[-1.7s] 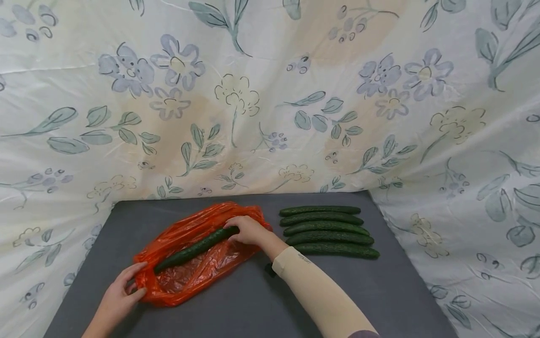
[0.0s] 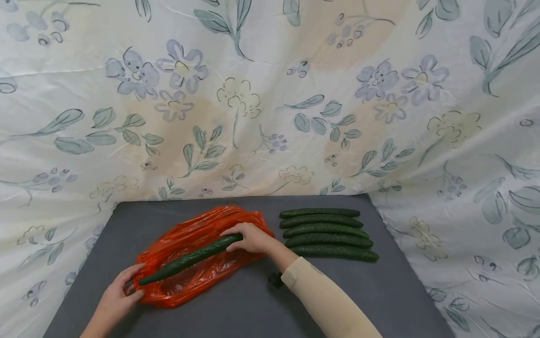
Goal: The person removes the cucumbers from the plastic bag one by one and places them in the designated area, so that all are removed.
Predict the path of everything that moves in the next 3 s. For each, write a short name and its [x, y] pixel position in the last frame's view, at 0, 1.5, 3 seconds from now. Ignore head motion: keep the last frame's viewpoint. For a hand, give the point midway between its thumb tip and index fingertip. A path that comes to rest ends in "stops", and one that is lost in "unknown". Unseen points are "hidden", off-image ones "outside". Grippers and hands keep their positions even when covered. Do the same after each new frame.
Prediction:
long green cucumber: [193, 257] [271, 236] [331, 259]
right hand: [225, 243] [300, 231] [359, 260]

